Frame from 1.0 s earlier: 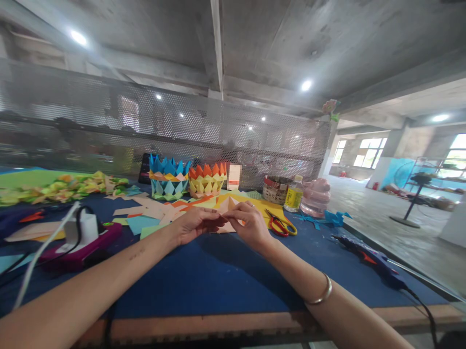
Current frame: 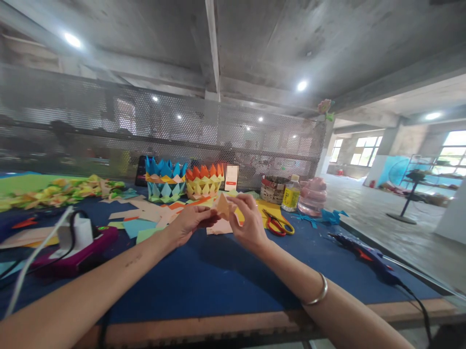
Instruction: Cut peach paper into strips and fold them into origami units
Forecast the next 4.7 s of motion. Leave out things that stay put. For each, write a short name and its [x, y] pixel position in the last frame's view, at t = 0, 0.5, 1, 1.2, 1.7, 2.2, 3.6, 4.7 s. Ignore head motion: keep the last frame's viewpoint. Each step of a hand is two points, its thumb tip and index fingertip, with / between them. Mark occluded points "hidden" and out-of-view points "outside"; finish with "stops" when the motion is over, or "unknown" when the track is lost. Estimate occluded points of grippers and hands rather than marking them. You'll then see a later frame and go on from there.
left hand: [220, 210]/[220, 213] [224, 215]/[222, 219] [224, 216]/[220, 221] [224, 216]/[221, 221] [224, 218]/[222, 222] [226, 220]/[221, 223] [221, 215]/[219, 219] [223, 219]/[222, 218]
right hand: [232, 211]/[228, 199] [222, 218]/[233, 203] [221, 220]/[231, 205] [222, 220]/[232, 207] [223, 220]/[231, 207] [220, 222]/[228, 207] [229, 211]/[231, 207] [230, 212]/[231, 202]

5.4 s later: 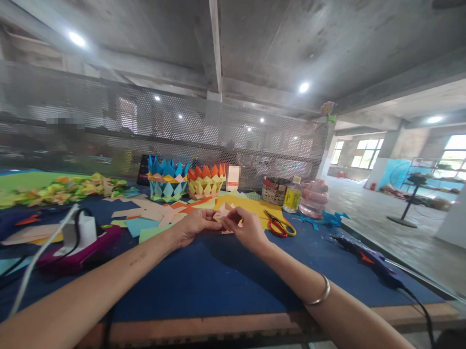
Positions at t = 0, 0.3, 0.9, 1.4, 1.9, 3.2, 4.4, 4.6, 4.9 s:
folded peach origami paper: [224, 213] [226, 210] [226, 208] [225, 207] [223, 207] [234, 215] [227, 210] [227, 212] [226, 208]
left hand: [226, 226]/[227, 221] [224, 220]/[227, 221] [221, 216]/[226, 217] [219, 214]/[226, 218] [221, 211]/[223, 214] [225, 217]/[221, 219] [224, 216]/[218, 219] [225, 216]/[220, 218] [223, 211]/[222, 217]
right hand: [225, 220]/[228, 222] [227, 217]/[228, 220] [228, 216]/[221, 215] [228, 218]/[220, 217] [231, 220]/[218, 216] [224, 222]/[232, 208] [237, 204]/[240, 199] [232, 211]/[232, 210] [228, 215]/[230, 218]

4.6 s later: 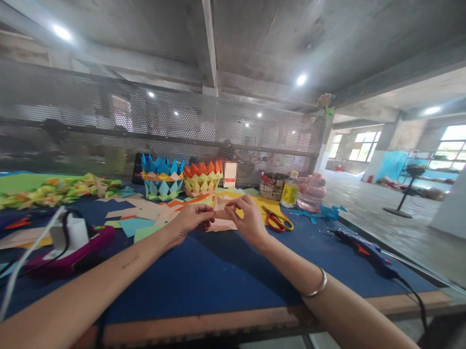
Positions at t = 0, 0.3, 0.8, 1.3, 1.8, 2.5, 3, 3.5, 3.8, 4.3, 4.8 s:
left hand: [221, 213]/[217, 215] [219, 208]/[219, 214] [223, 214]/[224, 215] [221, 211]/[225, 212] [218, 210]/[223, 211] [217, 208]/[223, 210] [220, 205]/[221, 209] [223, 210]/[221, 215] [224, 210]/[223, 215] [223, 211]/[219, 216] [214, 204]/[212, 206]
right hand: [229, 208]/[228, 206] [225, 212]/[227, 214] [225, 211]/[227, 213] [224, 210]/[221, 207] [224, 213]/[218, 211] [226, 216]/[217, 213] [229, 215]/[221, 206] [221, 210]/[232, 198] [221, 213]/[231, 199] [221, 217]/[232, 203] [227, 206]/[225, 209]

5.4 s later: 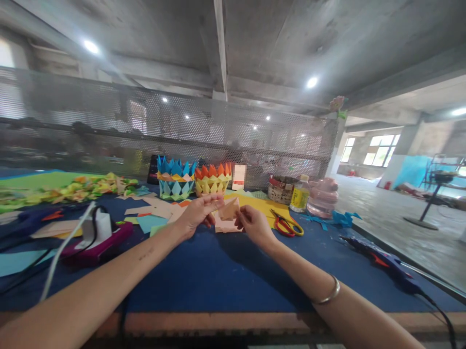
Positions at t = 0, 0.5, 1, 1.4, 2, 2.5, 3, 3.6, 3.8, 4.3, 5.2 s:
left hand: [225, 202]/[225, 199] [223, 205]/[222, 206] [229, 211]/[227, 212] [221, 203]/[224, 202] [227, 210]/[229, 206] [226, 208]/[225, 208] [227, 209]/[224, 202] [227, 208]/[229, 206] [227, 209]/[228, 210] [226, 210]/[227, 211] [231, 213]/[228, 216]
right hand: [236, 210]/[237, 217] [236, 208]/[234, 216] [237, 208]/[233, 212] [236, 208]/[237, 203] [238, 207]/[234, 209] [235, 210]/[237, 215] [234, 215]/[239, 216] [236, 214]/[240, 214] [236, 214]/[240, 215] [235, 214]/[240, 213] [232, 213]/[232, 220]

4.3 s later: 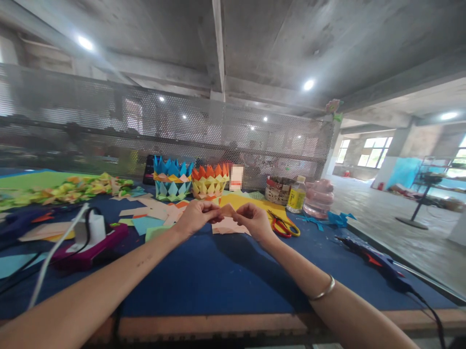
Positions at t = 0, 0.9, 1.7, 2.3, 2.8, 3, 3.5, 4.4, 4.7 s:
right hand: [232, 215]/[237, 214] [230, 215]/[230, 221] [227, 221]/[230, 227] [232, 216]/[234, 215] stops

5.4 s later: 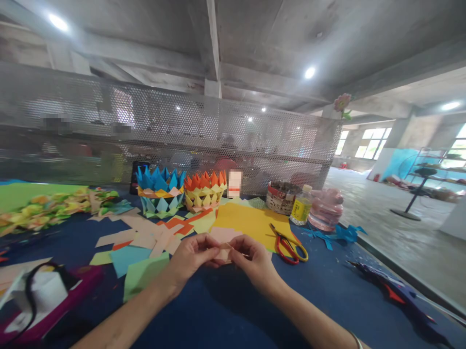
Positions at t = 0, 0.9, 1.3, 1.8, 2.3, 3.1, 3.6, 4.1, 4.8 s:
left hand: [225, 250]/[221, 251] [223, 249]/[221, 247] [227, 248]/[220, 247] [224, 247]/[217, 243] [227, 251]/[221, 241] [227, 254]/[220, 263] [223, 253]/[220, 260] [224, 252]/[218, 260] [220, 247]/[211, 257]
right hand: [230, 251]/[230, 250] [232, 253]/[227, 254] [232, 255]/[225, 257] [226, 250]/[226, 257] [227, 254]/[232, 261] [230, 256]/[231, 263] [229, 254]/[230, 262] [228, 254]/[228, 260] [233, 248]/[233, 252]

